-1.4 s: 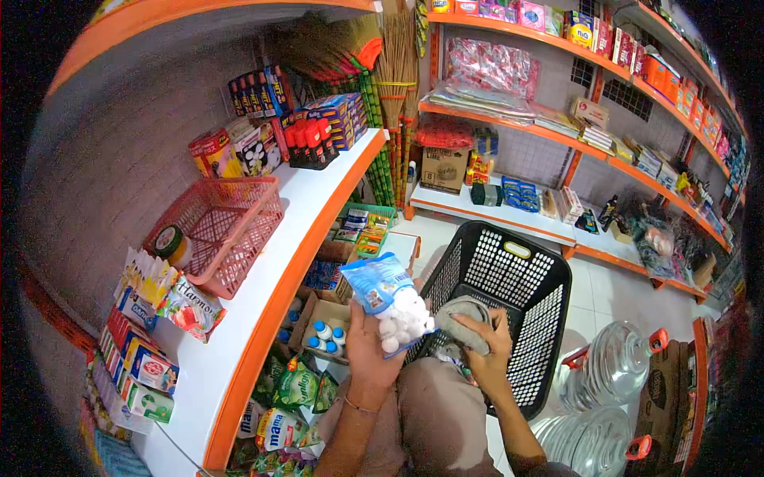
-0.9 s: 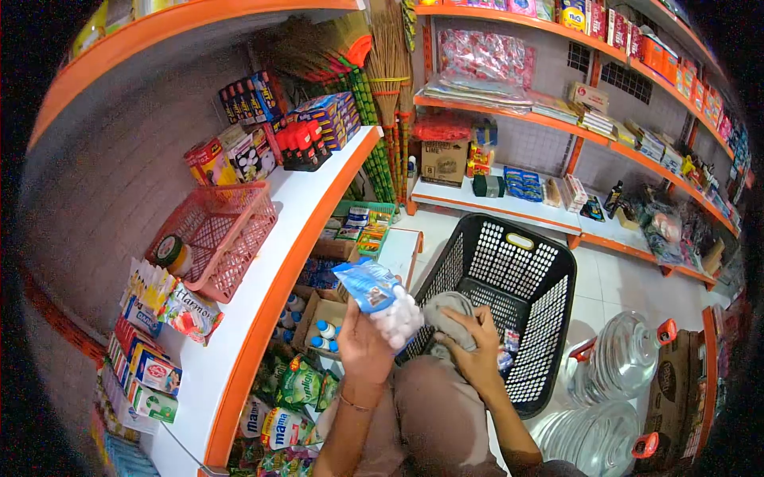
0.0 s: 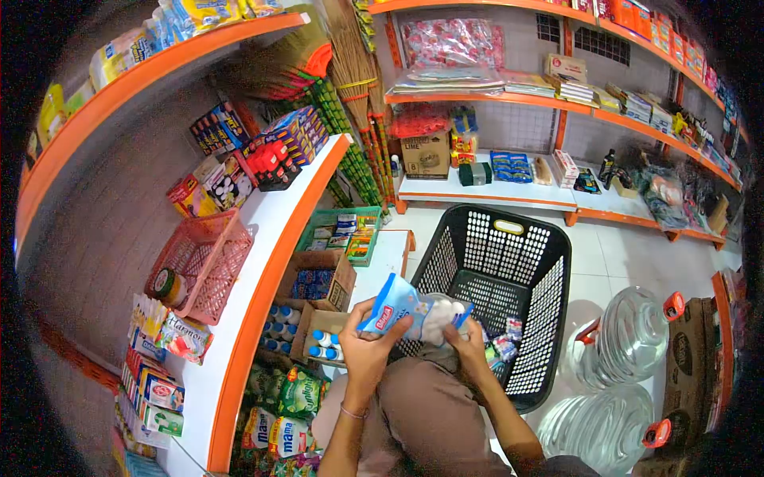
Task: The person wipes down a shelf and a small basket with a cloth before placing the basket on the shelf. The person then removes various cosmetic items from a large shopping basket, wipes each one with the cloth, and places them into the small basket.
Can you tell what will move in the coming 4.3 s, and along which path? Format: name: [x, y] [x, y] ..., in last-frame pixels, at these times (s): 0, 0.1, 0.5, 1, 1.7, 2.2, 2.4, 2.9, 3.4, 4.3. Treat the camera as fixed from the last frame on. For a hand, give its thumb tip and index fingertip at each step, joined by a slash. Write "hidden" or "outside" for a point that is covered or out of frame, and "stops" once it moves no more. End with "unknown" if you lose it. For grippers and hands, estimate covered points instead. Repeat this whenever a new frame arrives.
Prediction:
blue packet of white balls: [415, 314] [419, 315] [422, 335] [437, 317] [260, 181] [173, 232] [177, 241] [176, 245] [169, 241] [183, 254]
gray wiping cloth: [441, 339] [443, 342] [448, 313] [453, 357] stops
left hand: [408, 319]/[386, 302] [412, 320]/[390, 301] [412, 319]/[397, 317] [411, 324]/[404, 330] [229, 151]/[214, 159] [162, 213]/[151, 228] [167, 228]/[154, 235] [161, 236]/[152, 237] [181, 253]/[185, 243] [183, 228]/[188, 224]
right hand: [446, 326]/[439, 315] [446, 324]/[442, 311] [440, 339]/[441, 319] [472, 316]/[462, 317] [474, 331]/[462, 327] [474, 331]/[456, 334] [472, 330]/[454, 334] [468, 332]/[451, 336] [470, 335]/[453, 336] [468, 342]/[454, 339]

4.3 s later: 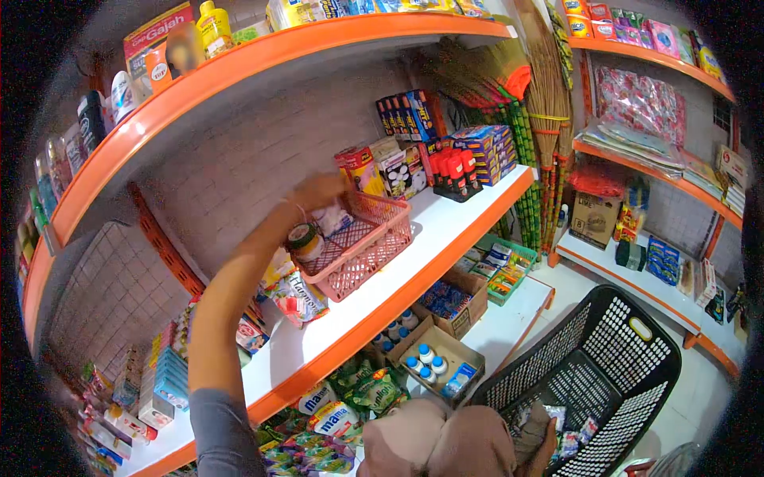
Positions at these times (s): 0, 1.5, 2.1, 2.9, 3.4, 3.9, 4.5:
gray wiping cloth: [531, 432] [570, 472] [574, 473] [563, 454] [552, 449] [550, 450] [566, 431]
large black shopping basket: [580, 384] [586, 394] [584, 397] [583, 395] [581, 396] [579, 397] [586, 404]
left hand: [342, 196]/[349, 193] [526, 415]/[536, 389] [522, 413]/[536, 393] [520, 418]/[533, 393] [514, 418]/[525, 393] [518, 421]/[528, 396] [517, 414]/[532, 382]
right hand: [549, 427]/[539, 417] [562, 472]/[574, 470] [568, 473]/[577, 472] [536, 443]/[540, 434] [529, 450]/[529, 442] [525, 446]/[530, 437] [577, 416]/[573, 413]

